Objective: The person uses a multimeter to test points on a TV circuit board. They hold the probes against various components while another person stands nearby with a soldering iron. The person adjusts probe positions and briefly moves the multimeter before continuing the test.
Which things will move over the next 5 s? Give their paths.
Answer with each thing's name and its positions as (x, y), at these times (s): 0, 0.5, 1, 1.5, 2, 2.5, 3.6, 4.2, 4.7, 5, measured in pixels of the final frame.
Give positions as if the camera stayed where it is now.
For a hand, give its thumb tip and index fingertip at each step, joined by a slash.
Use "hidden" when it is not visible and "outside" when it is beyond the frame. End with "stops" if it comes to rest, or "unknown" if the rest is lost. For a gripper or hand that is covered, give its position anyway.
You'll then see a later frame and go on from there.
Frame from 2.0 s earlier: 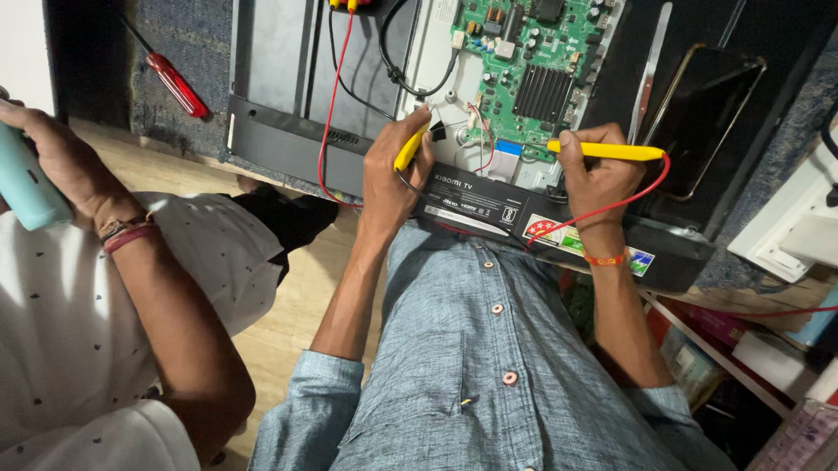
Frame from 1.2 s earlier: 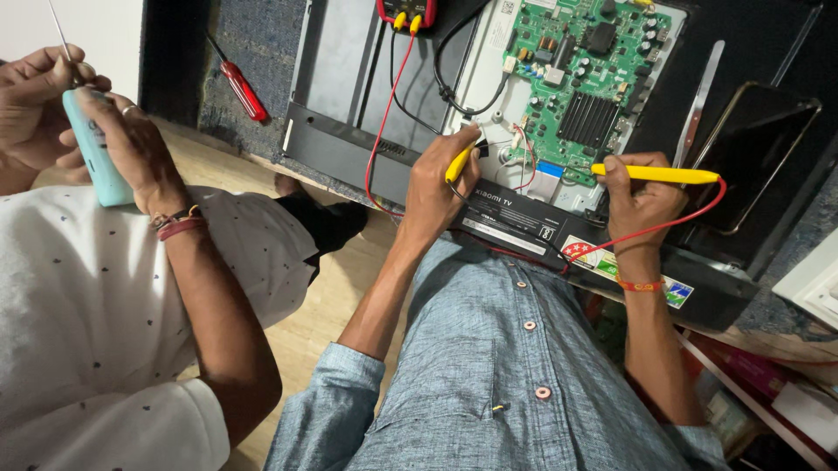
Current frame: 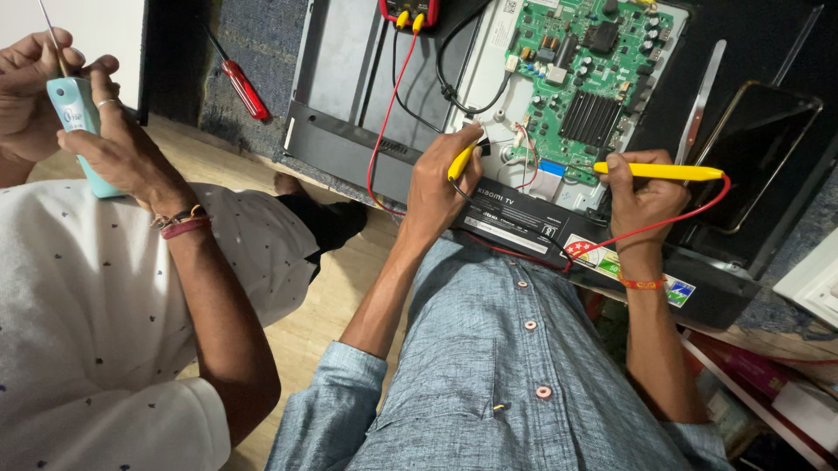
yellow probe with black lead: (461, 161) (461, 162) (461, 161) (463, 161) (464, 160) (465, 159) (478, 151) (482, 150) (496, 147) (508, 144)
left hand: (477, 151)/(478, 128) (478, 153)/(477, 129) (478, 151)/(479, 129) (478, 152)/(477, 128) (477, 152)/(477, 128) (478, 150)/(479, 127) (491, 140)/(492, 119) (493, 140)/(494, 119) (505, 150)/(502, 107) (493, 201)/(468, 144)

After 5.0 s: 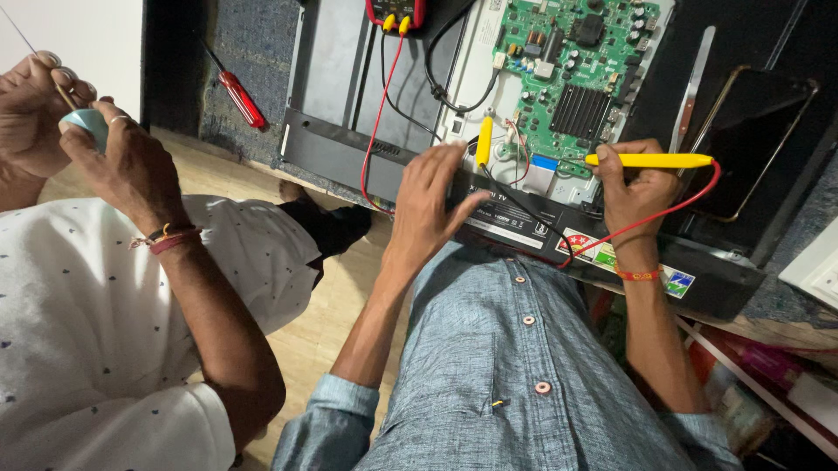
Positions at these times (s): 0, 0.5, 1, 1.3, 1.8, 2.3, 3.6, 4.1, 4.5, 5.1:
left hand: (486, 198)/(459, 142) (476, 242)/(482, 177) (481, 231)/(492, 169) stops

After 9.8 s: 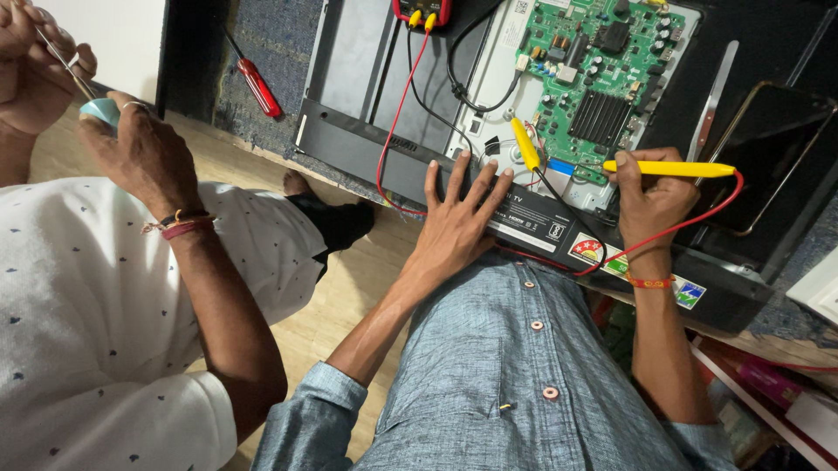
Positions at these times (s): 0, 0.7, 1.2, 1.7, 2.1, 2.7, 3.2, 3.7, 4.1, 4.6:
yellow probe with red lead: (670, 169) (671, 167) (673, 175) (665, 178) (653, 178) (647, 169) (653, 178) (647, 184) stops
left hand: (490, 242)/(509, 173) (489, 242)/(508, 173) (490, 245)/(509, 177) (488, 256)/(502, 192) (490, 261)/(500, 194) (492, 265)/(503, 196) (489, 264)/(494, 192) stops
right hand: (620, 153)/(627, 160) (621, 152)/(628, 161) (624, 157)/(630, 167) (620, 168)/(624, 174) (615, 160)/(622, 170) (621, 141)/(627, 151) (609, 172)/(613, 172) (605, 172)/(607, 177) stops

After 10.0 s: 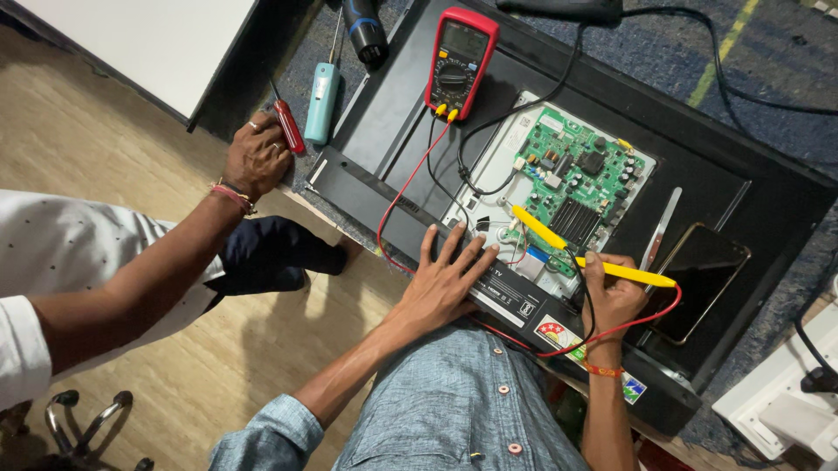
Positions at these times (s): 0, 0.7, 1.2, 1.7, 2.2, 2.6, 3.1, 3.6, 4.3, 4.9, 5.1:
yellow probe with red lead: (628, 272) (625, 272) (620, 270) (617, 241) (613, 234) (612, 234) (612, 235) (611, 234) (611, 233) (609, 238) (608, 240)
right hand: (590, 255)/(593, 260) (589, 255)/(591, 259) (587, 254)/(588, 257) (601, 225)/(612, 222) (596, 217)/(605, 212) (593, 217)/(601, 210) (593, 217)/(603, 213) (591, 217)/(599, 209) (592, 216)/(602, 210) stops

